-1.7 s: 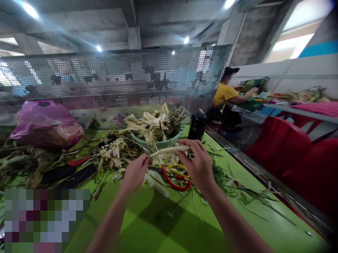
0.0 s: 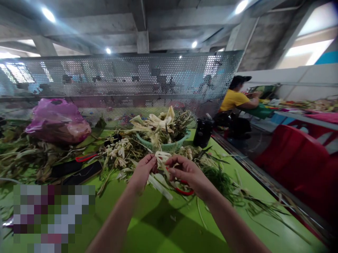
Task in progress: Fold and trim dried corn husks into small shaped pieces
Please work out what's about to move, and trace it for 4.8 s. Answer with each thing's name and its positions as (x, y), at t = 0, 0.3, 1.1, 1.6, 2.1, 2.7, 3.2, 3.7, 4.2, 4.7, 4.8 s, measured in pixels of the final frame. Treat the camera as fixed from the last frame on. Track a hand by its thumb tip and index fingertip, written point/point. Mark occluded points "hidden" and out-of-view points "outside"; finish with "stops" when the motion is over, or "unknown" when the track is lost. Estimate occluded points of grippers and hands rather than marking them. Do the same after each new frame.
pale dried corn husk: (162, 158) (165, 159) (168, 162) (175, 157) (169, 157) (168, 160) (165, 159) (165, 160) (161, 158) (164, 160) (164, 160)
left hand: (158, 157)/(159, 161) (163, 161)/(163, 165) (165, 170)/(165, 174) (165, 165)/(163, 172) (165, 163)/(164, 169) (169, 169)/(167, 173) (167, 165)/(165, 172) (167, 166)/(163, 173) (160, 159)/(161, 164) (164, 165)/(165, 168) (164, 165)/(165, 168)
right hand: (170, 171)/(168, 166) (168, 168)/(169, 166) (172, 161)/(170, 161) (174, 161)/(174, 159) (169, 164)/(170, 165) (173, 159)/(173, 159) (172, 160)/(172, 159) (173, 162)/(172, 162) (167, 169)/(166, 170) (171, 163)/(172, 163) (171, 163)/(172, 164)

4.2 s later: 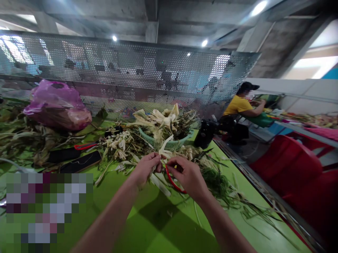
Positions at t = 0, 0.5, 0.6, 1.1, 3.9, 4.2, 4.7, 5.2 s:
pale dried corn husk: (164, 154) (167, 156) (167, 157) (167, 159) (147, 188) (160, 158) (164, 171) (167, 165)
left hand: (163, 155)/(164, 161) (167, 162)/(167, 164) (167, 161)/(167, 165) (164, 162)/(164, 166) (156, 156)/(160, 156) (161, 155)/(166, 163) (167, 159)/(168, 163) (169, 161)/(168, 167)
right hand: (170, 166)/(168, 166) (174, 160)/(175, 161) (174, 160)/(175, 161) (167, 169)/(164, 169) (125, 165)/(126, 160) (170, 156)/(171, 151) (175, 165)/(175, 163) (177, 165)/(177, 164)

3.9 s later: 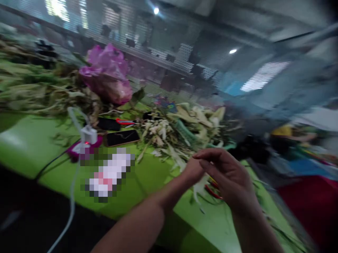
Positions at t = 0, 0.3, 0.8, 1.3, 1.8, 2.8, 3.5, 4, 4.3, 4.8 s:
pale dried corn husk: (196, 186) (221, 163) (221, 176) (224, 172) (225, 171) (224, 165) (226, 173) (218, 165) stops
left hand: (215, 159)/(219, 161) (229, 162)/(229, 171) (228, 167)/(224, 170) (229, 169)/(224, 173) (231, 168)/(220, 169) (231, 162)/(221, 163) (239, 173)/(230, 176) (225, 161)/(220, 165) (224, 157)/(217, 159) (226, 161)/(219, 165)
right hand: (201, 160)/(199, 156) (236, 165)/(235, 160) (237, 176)/(233, 173) (236, 176)/(235, 174) (234, 175)/(234, 177) (233, 178)/(231, 178) (235, 176)/(230, 172) (229, 175)/(226, 176) (225, 175)/(222, 172) (230, 172)/(229, 171)

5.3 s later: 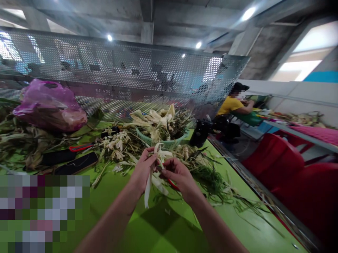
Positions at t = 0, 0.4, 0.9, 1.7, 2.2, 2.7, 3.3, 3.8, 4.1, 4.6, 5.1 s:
pale dried corn husk: (160, 157) (159, 156) (159, 157) (170, 157) (166, 160) (164, 158) (161, 172) (169, 172) (168, 170) (170, 161) (171, 161)
left hand: (159, 153)/(157, 150) (160, 154)/(159, 155) (162, 157)/(159, 155) (169, 162)/(164, 160) (165, 165)/(164, 161) (162, 165)/(160, 160) (167, 168)/(165, 164) (169, 169)/(166, 165) (167, 172)/(166, 167) (168, 167)/(165, 165) (170, 165)/(166, 165)
right hand: (162, 171)/(166, 167) (165, 170)/(167, 168) (157, 181)/(152, 182) (172, 161)/(172, 162) (171, 168)/(170, 168) (171, 171)/(165, 168) (168, 167)/(170, 168) (170, 167)/(172, 168) (170, 165)/(172, 167) (173, 162)/(175, 167) (172, 162)/(175, 166)

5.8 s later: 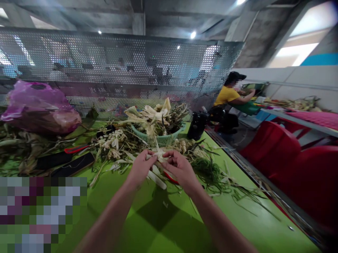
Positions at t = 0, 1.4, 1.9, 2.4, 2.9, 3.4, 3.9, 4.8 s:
pale dried corn husk: (160, 157) (155, 163) (150, 157) (160, 157) (160, 159) (160, 158) (160, 160) (161, 164)
left hand: (158, 155)/(156, 158) (162, 157)/(159, 159) (157, 154)/(154, 155) (162, 162)/(160, 165) (162, 166)/(161, 167) (161, 165)/(159, 167) (162, 165)/(160, 165) (166, 171)/(162, 167)
right hand: (162, 162)/(164, 157) (168, 161)/(165, 158) (161, 166)/(159, 167) (169, 156)/(167, 153) (164, 159)/(163, 160) (166, 159)/(168, 163) (165, 161)/(165, 161) (167, 162)/(169, 165)

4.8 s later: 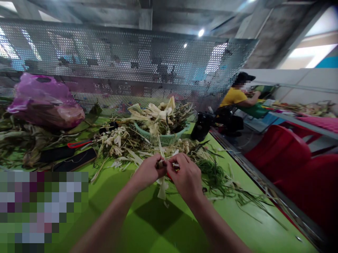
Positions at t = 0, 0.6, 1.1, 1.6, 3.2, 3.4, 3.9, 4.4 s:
pale dried corn husk: (163, 164) (161, 163) (161, 163) (160, 164) (160, 164) (159, 162) (163, 154) (165, 154)
right hand: (170, 162)/(171, 165) (165, 163)/(166, 165) (166, 163)/(161, 158) (164, 164)/(162, 159) (163, 167)/(161, 167) (162, 171)/(161, 174) (171, 157)/(171, 154) (172, 155)/(170, 154)

